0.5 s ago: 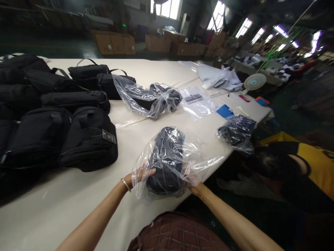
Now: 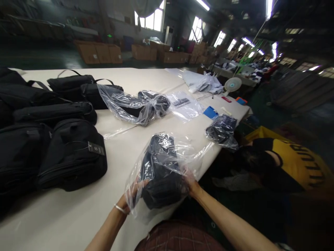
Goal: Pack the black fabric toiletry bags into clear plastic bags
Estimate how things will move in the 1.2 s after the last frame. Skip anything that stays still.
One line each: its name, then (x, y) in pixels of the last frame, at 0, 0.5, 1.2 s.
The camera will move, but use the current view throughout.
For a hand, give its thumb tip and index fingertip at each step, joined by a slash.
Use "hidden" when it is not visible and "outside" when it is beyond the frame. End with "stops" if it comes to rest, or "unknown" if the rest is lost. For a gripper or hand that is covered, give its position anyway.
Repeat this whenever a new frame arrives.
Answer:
black fabric toiletry bag: (162, 172) (144, 202) (145, 198)
clear plastic bag: (163, 169) (164, 151) (165, 130)
left hand: (147, 181)/(153, 177) (124, 202)/(129, 182) (146, 186)/(143, 167)

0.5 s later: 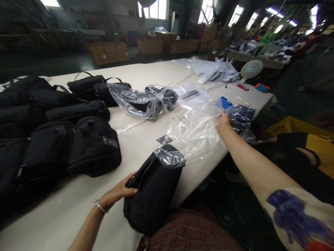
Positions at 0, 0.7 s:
clear plastic bag: (172, 144) (172, 123)
left hand: (136, 189)/(140, 172) (155, 176)/(152, 159)

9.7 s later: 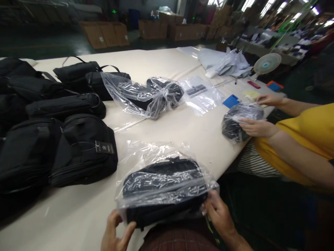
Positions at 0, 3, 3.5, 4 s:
black fabric toiletry bag: (164, 192) (152, 160) (151, 160) (148, 167)
clear plastic bag: (163, 178) (157, 175) (152, 182) (145, 187)
right hand: (203, 197)/(202, 196) (149, 168)/(138, 162) (190, 161)/(186, 157) (162, 206)/(161, 209)

